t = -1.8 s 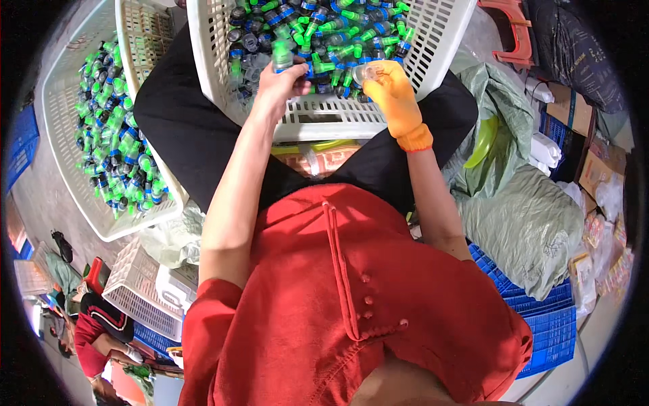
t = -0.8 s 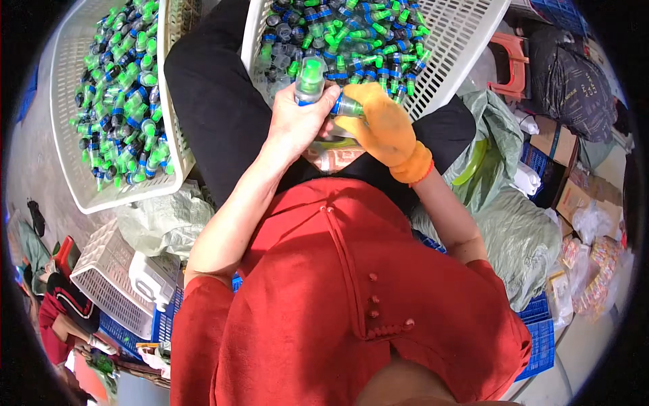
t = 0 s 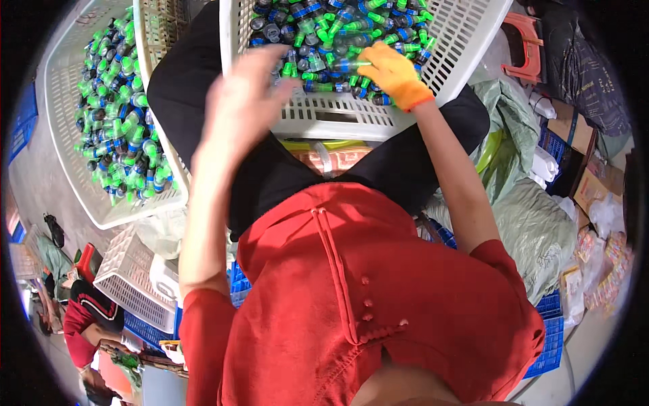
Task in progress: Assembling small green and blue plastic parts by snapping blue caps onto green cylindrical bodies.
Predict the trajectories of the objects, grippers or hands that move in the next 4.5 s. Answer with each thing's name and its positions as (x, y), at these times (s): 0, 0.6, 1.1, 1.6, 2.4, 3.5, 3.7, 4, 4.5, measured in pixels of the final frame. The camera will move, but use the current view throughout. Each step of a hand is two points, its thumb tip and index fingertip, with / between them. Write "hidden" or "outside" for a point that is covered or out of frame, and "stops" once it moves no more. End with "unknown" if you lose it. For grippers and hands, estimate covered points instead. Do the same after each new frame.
green and blue plastic part: (350, 66) (294, 114) (327, 160) (331, 157) hidden (250, 102) (281, 113) (270, 125) (384, 113)
green and blue plastic part: hidden hidden hidden hidden hidden (286, 95) (330, 116) (334, 133) hidden
left hand: (287, 85)/(283, 46) (295, 128)/(286, 112) (325, 165)/(322, 143) (332, 166)/(316, 138) (297, 83)/(296, 83) (282, 105)/(275, 89) (319, 122)/(316, 113) (312, 125)/(312, 127) (401, 125)/(389, 120)
right hand: (362, 71)/(359, 54) (309, 72)/(310, 64) (337, 172)/(325, 146) (344, 163)/(336, 131) (359, 93)/(353, 88) (334, 87)/(322, 71) (348, 76)/(336, 50) (356, 144)/(353, 108) (394, 141)/(393, 118)

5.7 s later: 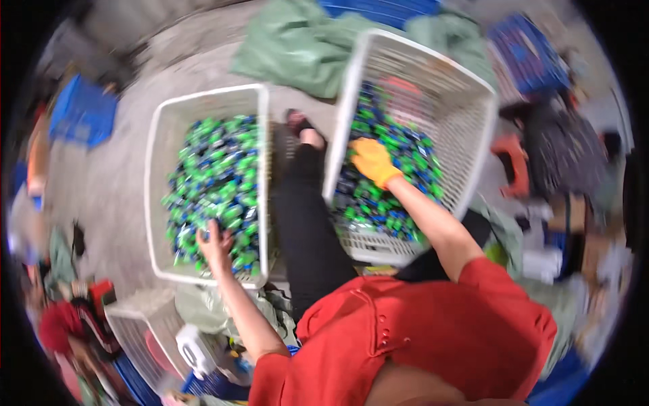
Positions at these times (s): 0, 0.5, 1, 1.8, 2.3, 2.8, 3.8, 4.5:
left hand: (210, 225)/(202, 227) (310, 198)/(284, 183) (323, 191)/(300, 174) (315, 198)/(298, 179) (318, 193)/(301, 174) (315, 191)/(300, 173) (310, 188)/(295, 175) (298, 193)/(288, 182)
right hand: (352, 156)/(352, 147) (344, 152)/(348, 146) (355, 165)/(351, 154) (388, 105)/(387, 95) (373, 102)/(369, 95) (367, 103)/(361, 100) (392, 139)/(393, 137) (436, 203)/(432, 188)

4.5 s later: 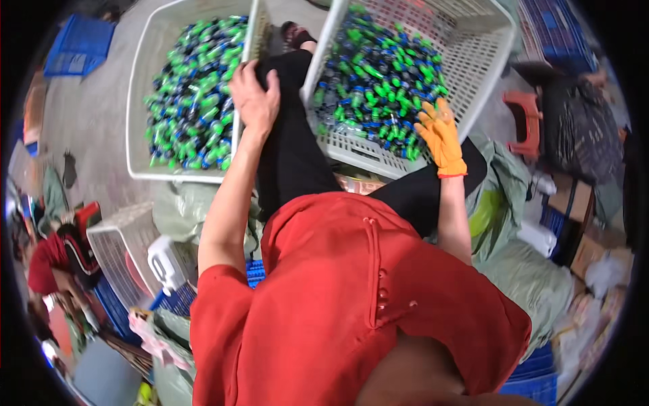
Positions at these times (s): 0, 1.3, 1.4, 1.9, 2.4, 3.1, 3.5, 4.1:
green and blue plastic part: hidden (364, 170) (366, 158) (366, 142) (360, 110) (358, 109) (356, 100) (347, 142)
green and blue plastic part: hidden hidden hidden hidden hidden hidden (377, 126) (365, 134)
left hand: (279, 74)/(268, 60) (351, 170)/(358, 154) (351, 164)/(356, 147) (354, 134)/(354, 129) (348, 110)/(349, 101) (353, 118)/(350, 114) (371, 121)/(370, 119) (359, 132)/(359, 124)
right hand: (438, 119)/(436, 103) (371, 186)/(371, 171) (369, 176)/(370, 162) (367, 150)/(368, 141) (358, 129)/(361, 125) (367, 129)/(367, 119) (379, 136)/(380, 118) (356, 145)/(357, 136)

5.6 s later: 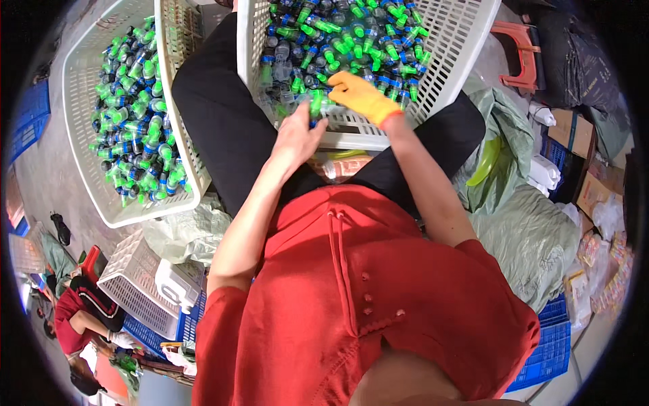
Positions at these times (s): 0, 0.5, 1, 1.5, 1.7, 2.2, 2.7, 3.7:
green and blue plastic part: (315, 108) (330, 120) (334, 158) (335, 163) (344, 141) (333, 34) (301, 49) (258, 106)
clear plastic cap: hidden (350, 94) (342, 160) (341, 164) (351, 141) (338, 35) (299, 43) (253, 100)
green and blue plastic part: hidden hidden hidden hidden hidden hidden (327, 51) (303, 94)
left hand: (323, 125)/(312, 108) (330, 137)/(325, 124) (341, 170)/(335, 147) (342, 177)/(342, 148) (333, 149)/(327, 126) (318, 28)/(319, 20) (333, 56)/(324, 47) (289, 100)/(287, 92)
right hand: (331, 95)/(331, 90) (355, 98)/(349, 82) (351, 163)/(338, 145) (343, 166)/(333, 150) (342, 153)/(339, 137) (371, 85)/(373, 69) (395, 71)/(398, 58) (329, 89)/(324, 79)

